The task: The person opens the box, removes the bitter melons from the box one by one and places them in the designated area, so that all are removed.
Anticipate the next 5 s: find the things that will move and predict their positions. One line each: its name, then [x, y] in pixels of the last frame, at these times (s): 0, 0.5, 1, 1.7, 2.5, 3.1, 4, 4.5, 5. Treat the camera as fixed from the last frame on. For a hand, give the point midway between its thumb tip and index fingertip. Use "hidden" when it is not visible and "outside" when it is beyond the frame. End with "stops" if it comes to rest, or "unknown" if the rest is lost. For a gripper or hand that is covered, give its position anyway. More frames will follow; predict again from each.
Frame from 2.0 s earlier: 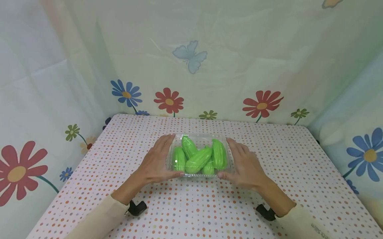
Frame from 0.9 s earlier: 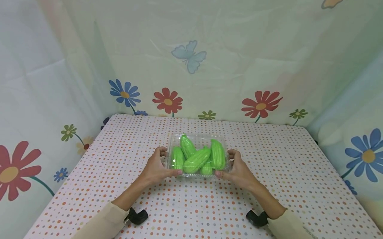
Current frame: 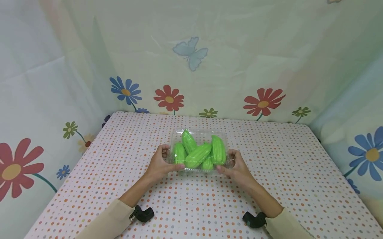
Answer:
clear plastic clamshell box: [199, 151] [199, 150] [199, 150] [199, 150] [200, 150] [200, 150] [200, 149] [200, 145] [200, 142]
left hand: [185, 155] [186, 156] [187, 160] [186, 164] [185, 164] [182, 155] [180, 138] stops
right hand: [230, 158] [229, 159] [228, 160] [230, 163] [232, 165] [236, 150] [234, 132] [235, 120] [235, 108]

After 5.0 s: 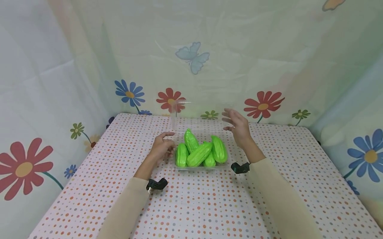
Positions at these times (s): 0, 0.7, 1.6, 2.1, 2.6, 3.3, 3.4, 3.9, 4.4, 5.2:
clear plastic clamshell box: [201, 143] [200, 143] [200, 148] [200, 151] stops
green bitter melon: [219, 149] [219, 149] [219, 149] [219, 149] [219, 149] [219, 149] [219, 149] [219, 149] [219, 149] [214, 159]
right hand: [235, 110] [234, 115] [232, 119] [231, 126] [232, 130] [235, 128] [235, 129] [237, 134] [232, 140] [225, 149]

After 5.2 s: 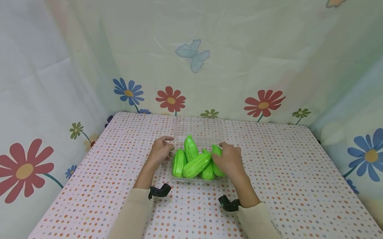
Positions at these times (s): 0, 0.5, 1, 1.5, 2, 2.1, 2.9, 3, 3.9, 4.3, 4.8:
green bitter melon: [218, 161] [217, 160] [218, 160] [222, 155] [228, 148] [230, 147] [238, 145] [239, 146] [240, 152] stops
right hand: [226, 149] [225, 155] [224, 154] [230, 146] [236, 139] [237, 137] [246, 136] [247, 136] [249, 143] stops

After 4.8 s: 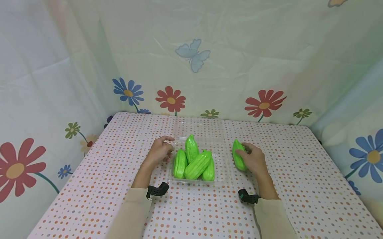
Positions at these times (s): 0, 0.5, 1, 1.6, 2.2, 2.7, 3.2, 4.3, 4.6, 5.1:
right hand: [248, 145] [246, 146] [245, 146] [247, 143] [242, 137] [225, 143] [219, 148] [205, 150] [203, 150] [200, 153]

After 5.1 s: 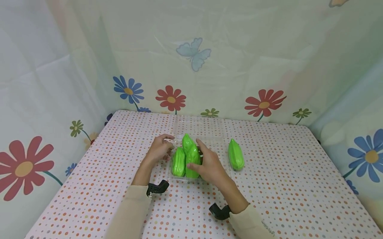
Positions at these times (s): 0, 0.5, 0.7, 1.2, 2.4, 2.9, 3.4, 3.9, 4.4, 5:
green bitter melon: [193, 162] [192, 160] [192, 160] [199, 153] [219, 143] [235, 140] [245, 140] [251, 146] [250, 151] [247, 153]
right hand: [200, 152] [198, 153] [198, 151] [206, 143] [227, 133] [242, 129] [254, 129] [260, 134] [259, 139] [257, 142]

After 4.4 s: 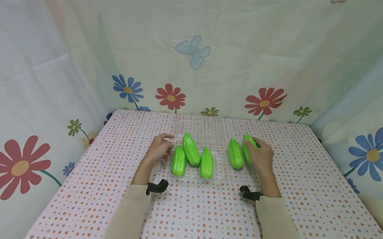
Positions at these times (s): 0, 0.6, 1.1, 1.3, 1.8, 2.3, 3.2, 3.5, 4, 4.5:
right hand: [259, 138] [257, 141] [255, 143] [255, 143] [256, 142] [259, 138] [245, 133] [239, 134] [225, 142] [217, 148]

